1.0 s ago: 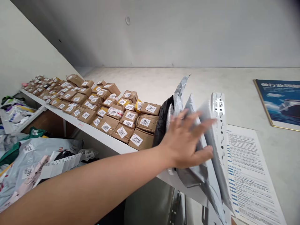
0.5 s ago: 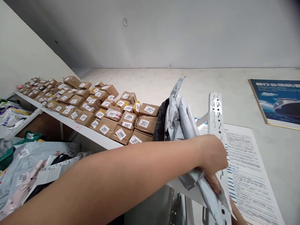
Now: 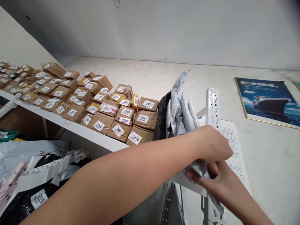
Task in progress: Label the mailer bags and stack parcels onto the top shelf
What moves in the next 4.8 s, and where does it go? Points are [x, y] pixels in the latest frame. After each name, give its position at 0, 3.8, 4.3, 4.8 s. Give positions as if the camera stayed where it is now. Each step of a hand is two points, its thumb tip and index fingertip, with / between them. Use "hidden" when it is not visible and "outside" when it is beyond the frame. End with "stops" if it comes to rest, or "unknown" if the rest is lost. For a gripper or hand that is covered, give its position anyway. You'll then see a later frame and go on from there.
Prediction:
bunch of gray and black mailer bags: [180, 119] hidden [194, 119] [196, 129]
long cardboard box labeled 3013: [148, 104] [66, 78] hidden hidden
left hand: [214, 163]/[205, 158] [64, 79]/[65, 73] unknown

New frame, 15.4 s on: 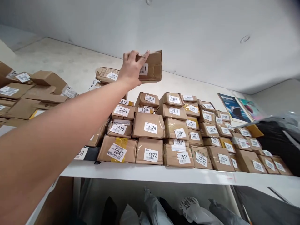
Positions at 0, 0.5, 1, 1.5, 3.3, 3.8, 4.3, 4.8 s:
cardboard box labeled 3011: [148, 67] [126, 33] [77, 36] [74, 46] [137, 60] [149, 94] [147, 98] [147, 98]
long cardboard box labeled 3013: [148, 100] [148, 100] [148, 100] [148, 100] hidden hidden [215, 73] [148, 75]
cardboard box labeled 7023: [108, 75] [108, 75] [108, 78] [109, 81] [115, 85] stops
left hand: [138, 83]/[149, 51] [120, 63]/[106, 1] [85, 62]/outside [83, 65]/outside [134, 80]/[130, 36] [147, 104]/[151, 84] [140, 84]/[138, 82] [108, 78]/[111, 77]

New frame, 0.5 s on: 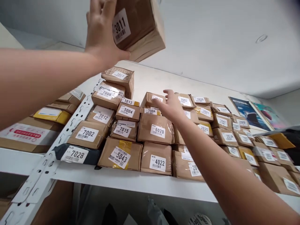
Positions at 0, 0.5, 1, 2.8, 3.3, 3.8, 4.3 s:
cardboard box labeled 3011: [135, 26] [81, 27] [79, 39] [145, 57] [156, 95] [154, 99] [154, 99]
long cardboard box labeled 3013: [154, 100] [154, 100] [154, 100] hidden hidden [240, 68] [156, 73]
left hand: [127, 60]/outside [87, 53]/outside [87, 59]/outside [140, 78]/[138, 30] [153, 105]/[158, 84] [146, 84]/[144, 82] [114, 75]/[117, 75]
right hand: [152, 99]/[162, 91] [123, 86]/[128, 69] [128, 87]/[128, 77] unknown

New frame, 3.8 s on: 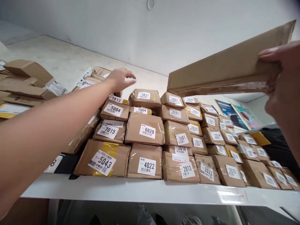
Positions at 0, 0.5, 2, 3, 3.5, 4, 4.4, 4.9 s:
bunch of gray and black mailer bags: [279, 142] [279, 142] [279, 142] [279, 142] [279, 142] [279, 142] [296, 152] [290, 152]
long cardboard box labeled 3013: [227, 66] [146, 70] [146, 85] hidden hidden hidden hidden hidden
cardboard box labeled 3010: [291, 179] [291, 179] hidden [291, 178] [289, 177] outside outside outside
left hand: [137, 81]/[135, 80] [98, 68]/[102, 69] unknown
right hand: [259, 54]/[268, 47] [143, 69]/[160, 61] [185, 74]/[194, 72] [282, 173]/[281, 166] [278, 178]/[274, 164] [292, 179]/[291, 165] outside outside

